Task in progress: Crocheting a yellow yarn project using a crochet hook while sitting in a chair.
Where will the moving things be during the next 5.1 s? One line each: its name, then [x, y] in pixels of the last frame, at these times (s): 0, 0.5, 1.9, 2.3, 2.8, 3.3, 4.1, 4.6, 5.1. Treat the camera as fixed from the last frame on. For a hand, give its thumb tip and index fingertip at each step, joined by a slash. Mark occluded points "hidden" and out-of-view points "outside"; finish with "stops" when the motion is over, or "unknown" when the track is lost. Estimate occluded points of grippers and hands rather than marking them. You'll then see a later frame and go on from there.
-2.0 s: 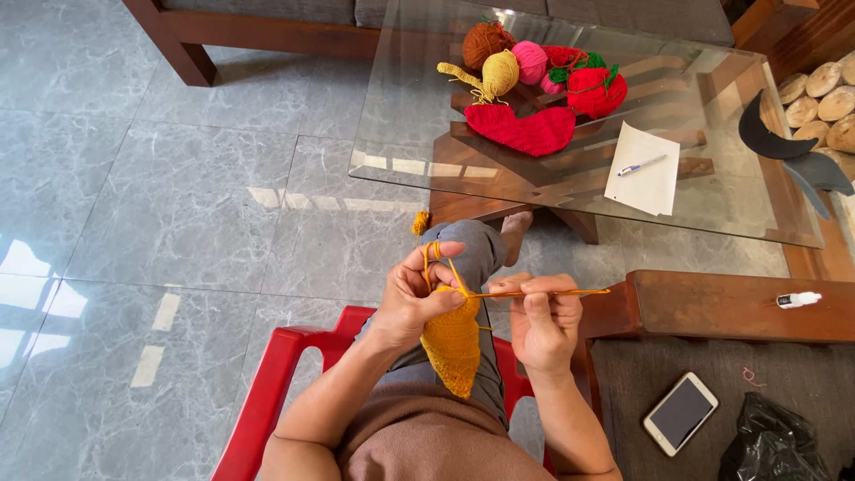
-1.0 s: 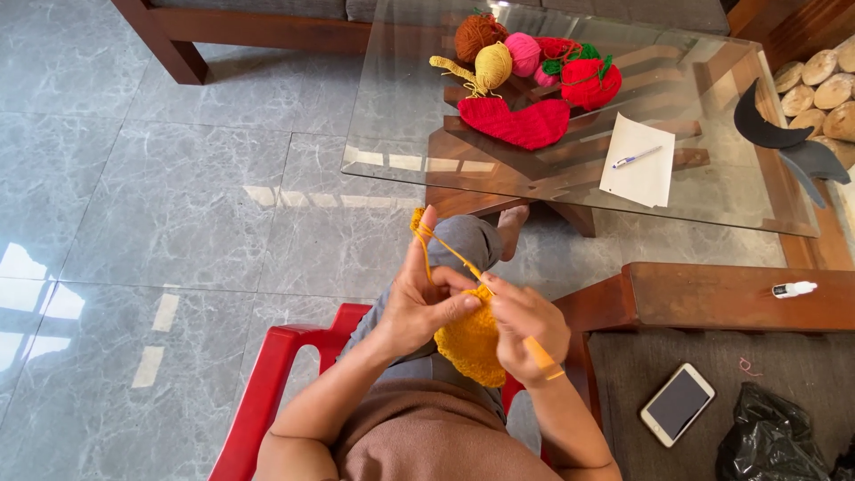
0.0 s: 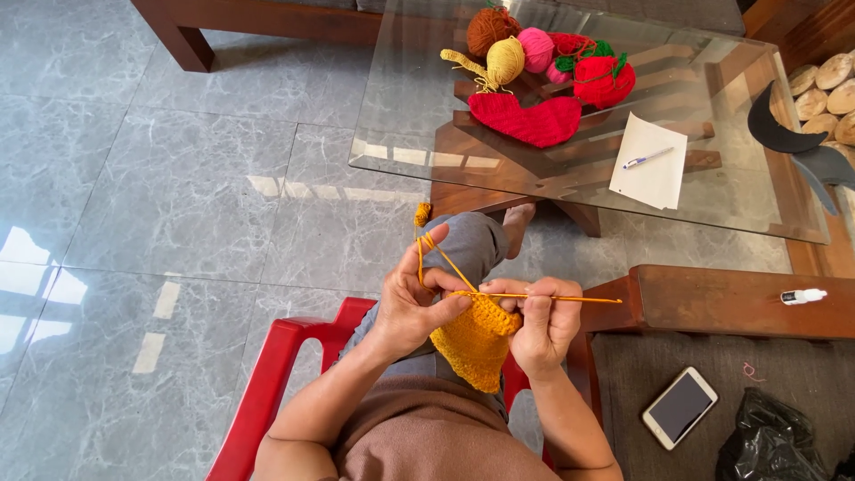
yellow crochet piece: [474, 341] [469, 342] [478, 334] [491, 343] [488, 347] [471, 343] [467, 342] [494, 357] [475, 346]
orange crochet hook: [541, 297] [508, 341] [537, 288] [544, 295] [540, 304] [517, 328] [542, 309] [550, 307] [518, 330]
left hand: [473, 304]/[443, 226] [460, 283]/[439, 236] [467, 294]/[461, 260] [425, 270]/[443, 236] [457, 330]/[472, 235] [486, 305]/[460, 229] [474, 299]/[461, 247] [443, 283]/[442, 300] [491, 312]/[426, 229]
right hand: [545, 296]/[535, 295] [487, 325]/[483, 319] [531, 285]/[524, 283] [548, 295]/[537, 295] [543, 306]/[532, 304] [496, 310]/[494, 310] [535, 305]/[527, 300] [559, 307]/[550, 306] [503, 321]/[504, 320]

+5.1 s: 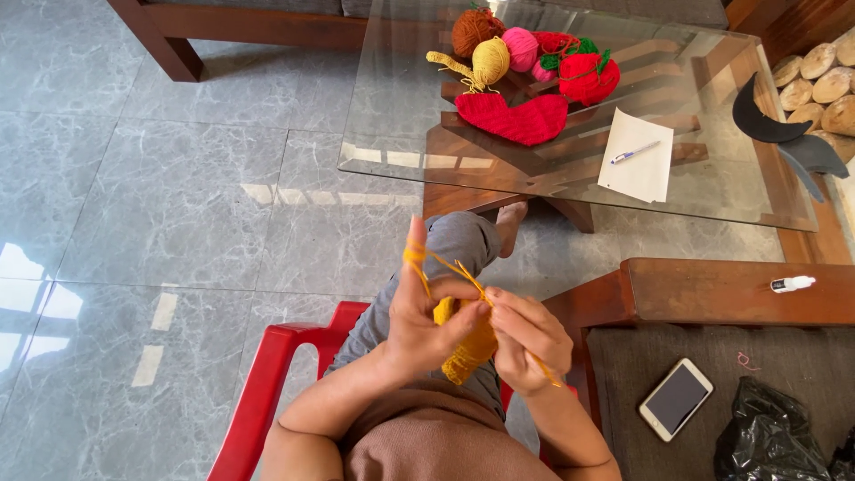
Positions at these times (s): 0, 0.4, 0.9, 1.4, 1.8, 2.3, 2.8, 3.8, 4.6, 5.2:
yellow crochet piece: [468, 343] [461, 338] [454, 336] [458, 337] [455, 338] [444, 340] [447, 340] [450, 347] [471, 330] [456, 320]
orange crochet hook: [510, 326] [517, 332] [526, 345] [512, 348] [520, 351] [535, 337] [542, 321] [540, 319] [506, 313] [490, 330]
left hand: [483, 309]/[416, 229] [465, 304]/[418, 215] [445, 295]/[441, 219] [453, 294]/[425, 218] [446, 292]/[438, 219] [450, 307]/[459, 230] [464, 309]/[453, 225] [451, 317]/[472, 245] [475, 300]/[449, 233] [462, 321]/[434, 258]
right hand: [495, 318]/[496, 316] [497, 322]/[493, 314] [516, 341]/[509, 336] [505, 337]/[502, 331] [514, 336]/[511, 340] [521, 334]/[513, 329] [530, 318]/[524, 315] [536, 319]/[532, 314] [494, 299]/[493, 299] [491, 319]/[481, 322]

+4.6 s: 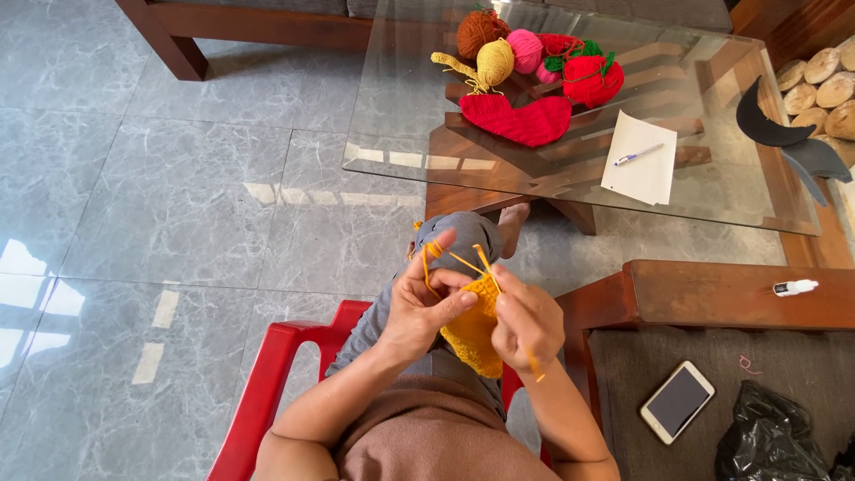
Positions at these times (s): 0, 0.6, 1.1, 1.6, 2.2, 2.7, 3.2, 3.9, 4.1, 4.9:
yellow crochet piece: [474, 330] [460, 319] [453, 317] [455, 319] [456, 316] [458, 315] [460, 314] [453, 316] [454, 318] [460, 320]
orange crochet hook: [509, 313] [494, 330] [506, 270] [518, 282] [520, 289] [520, 292] [528, 279] [507, 303] [529, 297] [514, 266]
left hand: [478, 300]/[453, 233] [466, 320]/[438, 257] [458, 293]/[446, 246] [453, 294]/[455, 251] [450, 282]/[451, 247] [457, 279]/[455, 244] [462, 274]/[453, 239] [458, 279]/[447, 237] [465, 288]/[449, 233] [464, 289]/[454, 245]
right hand: [497, 298]/[497, 299] [494, 319]/[484, 322] [525, 267]/[514, 269] [526, 279]/[517, 277] [511, 282]/[501, 280] [504, 287]/[496, 284] [515, 278]/[493, 277] [491, 288]/[487, 280] [519, 286]/[505, 280] [521, 263]/[516, 264]

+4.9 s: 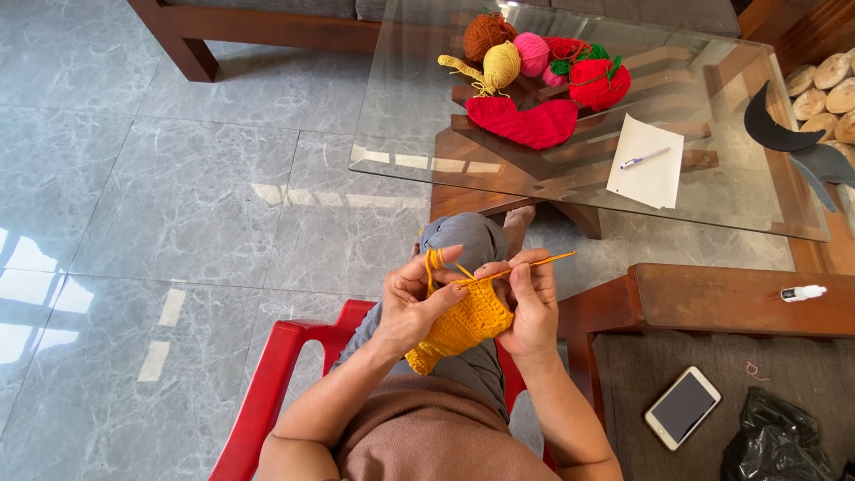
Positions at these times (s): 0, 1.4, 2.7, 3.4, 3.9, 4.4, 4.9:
orange crochet hook: [517, 269] [499, 316] [497, 304] [547, 303] [543, 286] [504, 305] [528, 311]
left hand: [467, 291]/[457, 247] [468, 287]/[452, 239] [483, 295]/[432, 222] [465, 297]/[446, 229] [463, 298]/[436, 220] [487, 295]/[423, 220] [471, 298]/[421, 210]
right hand: [524, 265]/[519, 267] [476, 302]/[480, 299] [485, 300]/[486, 298] [545, 302]/[537, 299] [545, 284]/[535, 286] [487, 297]/[492, 293] [512, 303]/[508, 296]

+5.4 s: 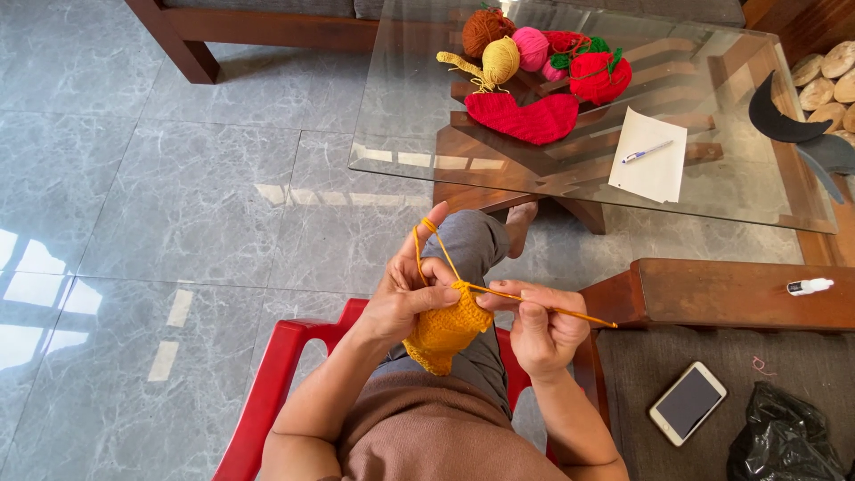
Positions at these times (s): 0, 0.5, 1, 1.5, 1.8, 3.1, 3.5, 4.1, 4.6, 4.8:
orange crochet hook: [540, 305] [511, 306] [514, 318] [522, 335] [528, 329] [525, 298] [511, 315] [543, 304] [531, 275] [535, 271]
left hand: [462, 298]/[437, 207] [481, 298]/[437, 221] [455, 286]/[433, 224] [446, 288]/[442, 232] [460, 300]/[450, 231] [475, 295]/[449, 227] [475, 301]/[454, 233] [454, 308]/[467, 260] [487, 308]/[474, 248] [458, 288]/[462, 277]
right hand: [533, 304]/[527, 299] [487, 297]/[489, 293] [491, 305]/[489, 298] [507, 327]/[505, 320] [518, 326]/[515, 316] [511, 296]/[507, 290] [487, 303]/[486, 296] [547, 302]/[539, 299] [528, 274]/[518, 274] [540, 270]/[533, 272]

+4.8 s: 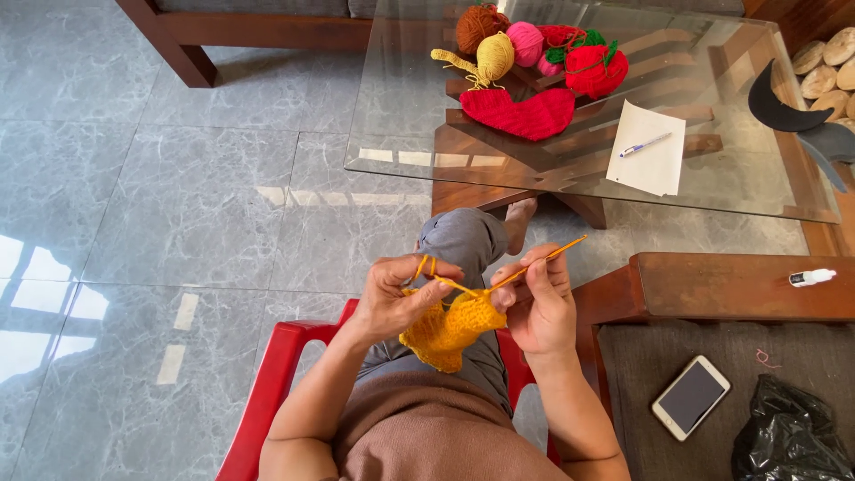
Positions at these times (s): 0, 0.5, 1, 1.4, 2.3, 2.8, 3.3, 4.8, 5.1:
yellow crochet piece: [450, 329] [442, 332] [455, 337] [451, 333] [439, 337] [462, 314] [477, 335] [454, 316] [455, 316]
orange crochet hook: [532, 266] [518, 270] [491, 316] [514, 315] [542, 292] [550, 250] [557, 267] [513, 282] [518, 279]
left hand: [454, 285]/[458, 273] [441, 326]/[456, 253] [482, 299]/[448, 231] [474, 306]/[449, 225] [453, 308]/[466, 276] [488, 254]/[506, 213] [476, 289]/[501, 194] [440, 256]/[415, 195] [406, 264]/[417, 247]
right hand: [537, 265]/[530, 267] [528, 266]/[518, 267] [473, 301]/[478, 305] [498, 306]/[499, 302] [545, 292]/[536, 291] [545, 254]/[536, 247] [534, 272]/[528, 255] [507, 276]/[503, 271] [507, 269]/[502, 267]

